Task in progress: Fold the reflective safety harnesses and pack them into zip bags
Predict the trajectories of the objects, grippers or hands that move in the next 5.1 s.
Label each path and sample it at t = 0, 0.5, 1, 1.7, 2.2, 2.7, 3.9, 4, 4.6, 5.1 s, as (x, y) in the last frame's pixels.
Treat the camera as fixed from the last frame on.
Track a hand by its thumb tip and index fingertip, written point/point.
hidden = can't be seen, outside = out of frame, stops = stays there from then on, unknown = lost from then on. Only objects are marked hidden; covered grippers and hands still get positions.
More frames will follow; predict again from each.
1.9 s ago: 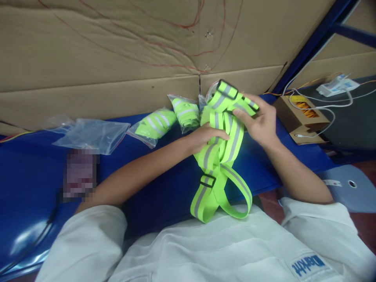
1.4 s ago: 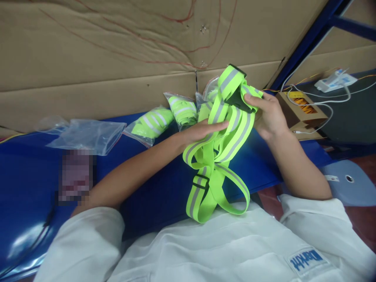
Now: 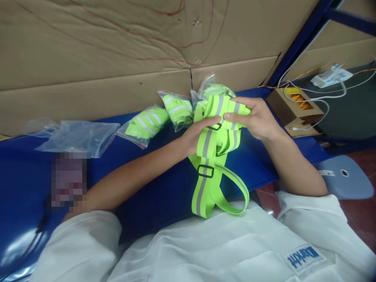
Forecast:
neon yellow reflective safety harness: (217, 141) (218, 138) (195, 174) (192, 164) (186, 163) (181, 151) (186, 161) (188, 161) (202, 135) (200, 147)
clear plastic zip bag: (82, 138) (82, 138) (82, 138) (82, 138) (82, 138) (82, 138) (82, 138) (82, 138) (80, 136) (136, 120)
left hand: (226, 118)/(230, 123) (231, 138)/(237, 133) (195, 177)/(203, 148) (196, 163)/(195, 153) (190, 175)/(206, 158) (189, 167)/(192, 156) (185, 166)/(176, 151) (187, 169)/(182, 154) (121, 137)/(104, 120) (128, 139)/(131, 138)
right hand: (223, 119)/(223, 108) (224, 109)/(224, 104) (204, 163)/(178, 172) (191, 152)/(192, 142) (199, 170)/(186, 157) unknown

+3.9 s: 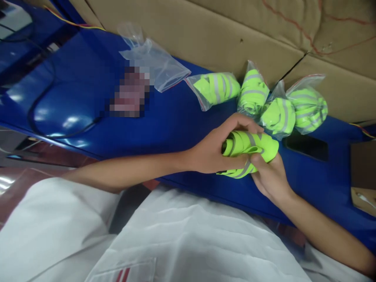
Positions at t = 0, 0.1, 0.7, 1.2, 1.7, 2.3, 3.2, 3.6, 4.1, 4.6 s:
neon yellow reflective safety harness: (248, 152) (252, 155) (275, 137) (269, 148) (258, 152) (256, 160) (262, 162) (272, 154) (260, 157) (250, 163)
clear plastic zip bag: (157, 65) (157, 65) (160, 62) (214, 79) (221, 98) (210, 94) (218, 125) (216, 123) (205, 128) (204, 132)
left hand: (260, 160)/(259, 138) (261, 165)/(268, 146) (196, 86)/(192, 60) (209, 93)/(208, 93) (237, 133)/(249, 123) (244, 163)/(259, 157) (224, 157)/(272, 145) (238, 155)/(280, 124) (233, 161)/(269, 129) (232, 169)/(274, 139)
right hand: (249, 156)/(250, 135) (246, 163)/(253, 140) (276, 137)/(278, 127) (271, 149)/(270, 132) (255, 154)/(255, 135) (249, 165)/(246, 142) (257, 163)/(253, 152) (268, 153)/(262, 140) (258, 155)/(256, 142) (257, 149)/(258, 145)

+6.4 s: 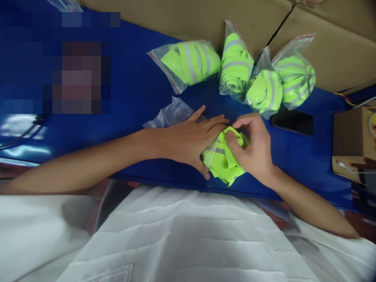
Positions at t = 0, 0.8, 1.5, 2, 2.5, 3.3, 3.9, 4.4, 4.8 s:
neon yellow reflective safety harness: (224, 156) (219, 167) (213, 159) (213, 158) (235, 152) (235, 149) (241, 140) (236, 139) (235, 132)
clear plastic zip bag: (176, 121) (172, 128) (166, 123) (165, 120) (176, 132) (198, 154) (175, 125) stops
left hand: (209, 179)/(231, 130) (207, 188)/(230, 139) (202, 178)/(218, 131) (203, 172)/(223, 135) unknown
right hand: (231, 131)/(230, 133) (220, 143)/(218, 148) (216, 179)/(206, 144) (214, 193)/(209, 158) (231, 152)/(237, 129) (228, 148)/(239, 130) (246, 119)/(236, 114) (229, 152)/(230, 120) (231, 142)/(231, 119)

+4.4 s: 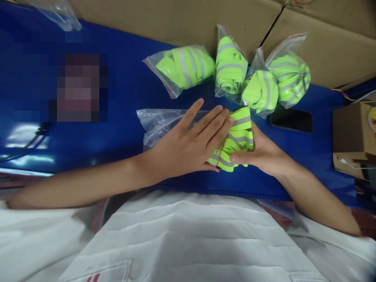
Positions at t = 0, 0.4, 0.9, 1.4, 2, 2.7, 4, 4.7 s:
neon yellow reflective safety harness: (233, 141) (231, 134) (229, 134) (226, 150) (222, 154) (212, 154) (213, 155) (210, 161)
clear plastic zip bag: (170, 132) (171, 129) (172, 127) (176, 143) (170, 140) (169, 132) (173, 122) (178, 124)
left hand: (219, 157)/(233, 122) (214, 145)/(234, 121) (213, 143)/(234, 115) (228, 170)/(228, 130) (223, 180)/(215, 145) (213, 161)/(221, 134) (210, 148)/(222, 132) (221, 176)/(229, 142)
right hand: (225, 155)/(226, 122) (227, 144)/(226, 121) (229, 132)/(224, 113) (221, 163)/(216, 149) (221, 157)/(209, 152) (214, 167)/(205, 171) (220, 159)/(211, 155) (223, 158)/(215, 157)

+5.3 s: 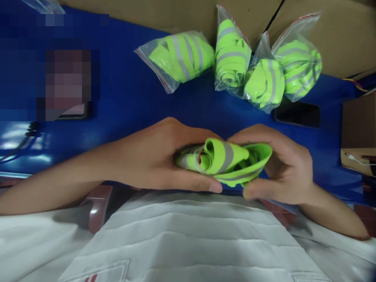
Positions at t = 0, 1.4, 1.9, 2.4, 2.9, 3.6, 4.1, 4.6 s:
neon yellow reflective safety harness: (223, 161) (219, 151) (214, 156) (216, 165) (217, 180) (215, 183) (209, 188) (218, 177)
clear plastic zip bag: (191, 159) (194, 162) (194, 163) (192, 172) (196, 190) (196, 186) (194, 190) (171, 118)
left hand: (222, 187)/(225, 159) (221, 166)/(234, 109) (222, 174)/(223, 161) (225, 178)/(225, 169) (240, 190)/(242, 141) (225, 201)/(237, 164) (228, 201)/(234, 156) (225, 160)/(242, 113)
right hand: (231, 191)/(228, 148) (227, 169)/(230, 157) (225, 173)/(225, 159) (230, 172)/(234, 170) (243, 188)/(228, 158) (230, 203)/(220, 162) (224, 190)/(234, 190) (240, 176)/(228, 168)

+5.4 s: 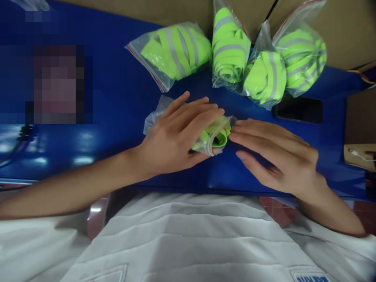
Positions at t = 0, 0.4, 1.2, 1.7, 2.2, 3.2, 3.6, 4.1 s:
neon yellow reflective safety harness: (203, 135) (191, 130) (173, 130) (183, 138) (193, 164) (194, 163) (192, 165) (191, 165)
clear plastic zip bag: (188, 127) (183, 126) (182, 130) (187, 132) (194, 158) (198, 157) (196, 158) (194, 160)
left hand: (216, 149)/(224, 114) (216, 145)/(222, 123) (222, 171)/(246, 140) (218, 132)/(222, 112) (224, 122)/(216, 123) (225, 123)/(219, 125) (225, 126)/(220, 128) (222, 130)/(219, 131)
right hand: (236, 163)/(219, 143) (218, 170)/(210, 149) (216, 184)/(203, 144) (215, 166)/(202, 139) (227, 135)/(226, 125) (224, 132)/(227, 135) (223, 136)/(228, 140) (221, 138)/(228, 141)

